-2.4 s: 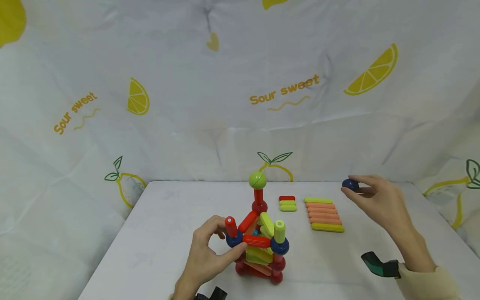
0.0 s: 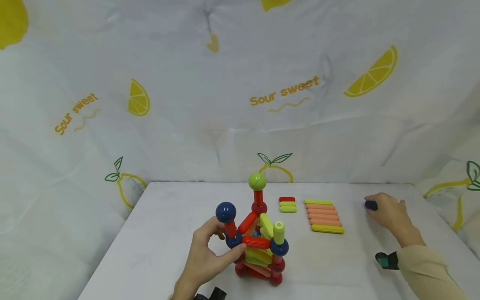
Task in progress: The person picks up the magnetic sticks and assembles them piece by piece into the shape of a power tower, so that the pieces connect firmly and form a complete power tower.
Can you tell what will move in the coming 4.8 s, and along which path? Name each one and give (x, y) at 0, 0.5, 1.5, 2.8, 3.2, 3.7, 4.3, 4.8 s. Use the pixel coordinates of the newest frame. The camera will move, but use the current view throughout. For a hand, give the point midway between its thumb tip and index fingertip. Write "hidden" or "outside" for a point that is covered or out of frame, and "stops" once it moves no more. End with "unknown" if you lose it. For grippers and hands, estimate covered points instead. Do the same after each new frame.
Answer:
blue magnetic ball: (371, 205) (359, 197) (278, 218) (280, 217) (283, 216) stops
long yellow magnetic stick: (328, 228) (328, 228) (328, 228) (321, 230) (322, 230) (322, 223) (262, 247) (260, 242)
right hand: (376, 207) (361, 197) (278, 226) (330, 235) (327, 234) (323, 228) (267, 253) (263, 247)

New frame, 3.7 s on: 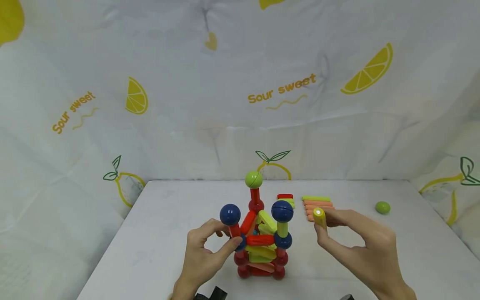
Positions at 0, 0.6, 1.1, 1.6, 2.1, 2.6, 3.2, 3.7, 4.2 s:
magnetic stick tower: (259, 242) (258, 242) (258, 242) (253, 242) (249, 242) (260, 241) (255, 238) (260, 237) (261, 238)
blue magnetic ball: (230, 214) (230, 214) (230, 214) (230, 214) (230, 214) (230, 214) (229, 193) (242, 186) (253, 180)
blue magnetic ball: (282, 211) (282, 211) (282, 211) (282, 211) (282, 211) (282, 211) (270, 221) (245, 231) (238, 220)
long yellow magnetic stick: (319, 217) (261, 241) (259, 237) (254, 231) (250, 225) (260, 229) (247, 221) (243, 209) (248, 204)
left hand: (244, 234) (244, 235) (244, 235) (243, 233) (245, 234) (245, 239) (237, 223) (256, 231) (257, 234)
right hand: (320, 223) (266, 247) (262, 242) (257, 236) (257, 232) (295, 237) (274, 257) (258, 270) (318, 234)

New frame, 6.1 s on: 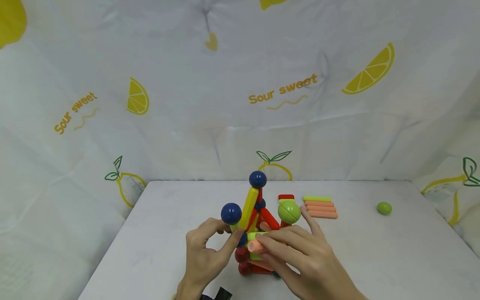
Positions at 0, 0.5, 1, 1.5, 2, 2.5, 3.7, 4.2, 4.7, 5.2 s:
blue magnetic ball: (257, 179) (257, 179) (257, 179) (257, 179) (257, 179) (257, 179) (282, 194) (281, 208) (281, 213) (281, 213)
blue magnetic ball: (231, 214) (231, 214) (231, 214) (231, 214) (231, 214) (231, 214) (237, 188) (243, 183) (253, 179) (257, 178)
long yellow magnetic stick: (248, 208) (248, 208) (248, 208) (248, 208) (248, 208) (248, 208) (261, 203) (260, 208) (264, 207) (265, 206)
long pink magnetic stick: (259, 247) (253, 237) (251, 225) (261, 226) (261, 226) (261, 226) (242, 208) (242, 210) (245, 208) (246, 206)
left hand: (244, 230) (244, 231) (246, 232) (245, 231) (245, 230) (245, 229) (238, 219) (258, 231) (255, 235) (255, 229)
right hand: (264, 253) (259, 243) (257, 230) (290, 228) (282, 231) (281, 231) (268, 260) (267, 263) (321, 213) (324, 219)

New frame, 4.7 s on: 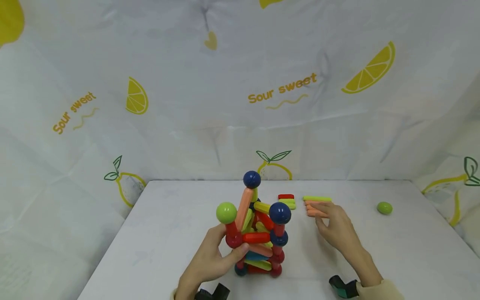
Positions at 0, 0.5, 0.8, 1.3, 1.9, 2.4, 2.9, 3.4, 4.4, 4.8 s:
long pink magnetic stick: (317, 213) (316, 214) (318, 220) (314, 219) (275, 251) (255, 244) (247, 240) (244, 228) (256, 226) (256, 226)
left hand: (254, 235) (254, 229) (241, 223) (240, 226) (239, 226) (239, 226) (240, 226) (240, 227) (242, 231) (242, 231)
right hand: (321, 213) (323, 219) (323, 223) (315, 220) (281, 257) (263, 248) (255, 245) (252, 234) (297, 226) (310, 206)

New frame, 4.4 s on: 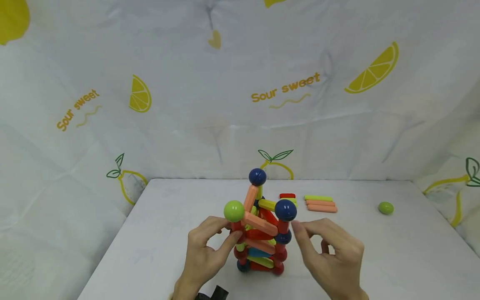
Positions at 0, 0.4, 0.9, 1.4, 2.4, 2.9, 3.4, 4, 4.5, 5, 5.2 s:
blue magnetic ball: (286, 210) (286, 210) (286, 210) (286, 210) (286, 210) (286, 210) (286, 210) (286, 210) (267, 217) (242, 219) (243, 219)
blue magnetic ball: (257, 177) (257, 177) (257, 177) (257, 177) (257, 177) (257, 177) (257, 177) (257, 177) (269, 176) (279, 190) (280, 191)
long yellow magnetic stick: (267, 204) (267, 204) (267, 204) (267, 204) (267, 204) (267, 204) (267, 204) (267, 204) (265, 211) (264, 217) (264, 217)
long pink magnetic stick: (251, 199) (251, 199) (251, 199) (251, 199) (251, 199) (251, 199) (251, 199) (251, 199) (258, 190) (260, 197) (260, 198)
long pink magnetic stick: (261, 224) (261, 224) (261, 224) (261, 224) (261, 224) (261, 224) (261, 224) (261, 224) (250, 220) hidden hidden
short lime green magnetic stick: hidden hidden hidden hidden (283, 189) (259, 208) (257, 209) (259, 210) (248, 204) (239, 197) (240, 197)
left hand: (245, 229) (244, 230) (245, 229) (244, 230) (244, 230) (245, 230) (245, 230) (242, 231) (237, 218) (254, 220) (253, 220)
right hand: (299, 225) (312, 205) (290, 217) (293, 214) (282, 193) (258, 214) (256, 219) (281, 214) (272, 225) (292, 204) (306, 185)

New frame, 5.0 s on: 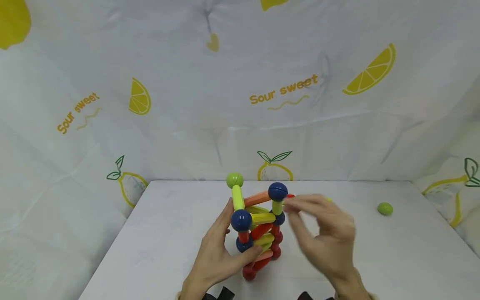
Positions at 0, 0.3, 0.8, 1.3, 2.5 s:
blue magnetic ball: (241, 220) (241, 220) (238, 215) (235, 212) (235, 211)
blue magnetic ball: (277, 192) (278, 192) (285, 202) (287, 211) (287, 217)
long pink magnetic stick: (257, 198) (257, 199) (264, 201) (269, 206) hidden
short lime green magnetic stick: (238, 198) (238, 199) (244, 194) (248, 194) (248, 193)
short lime green magnetic stick: (287, 201) (287, 201) (285, 201) (282, 201) (262, 207)
left hand: (253, 222) (252, 222) (259, 235) (258, 231) (248, 227)
right hand: (290, 205) (305, 186) (286, 212) (287, 204) (265, 214)

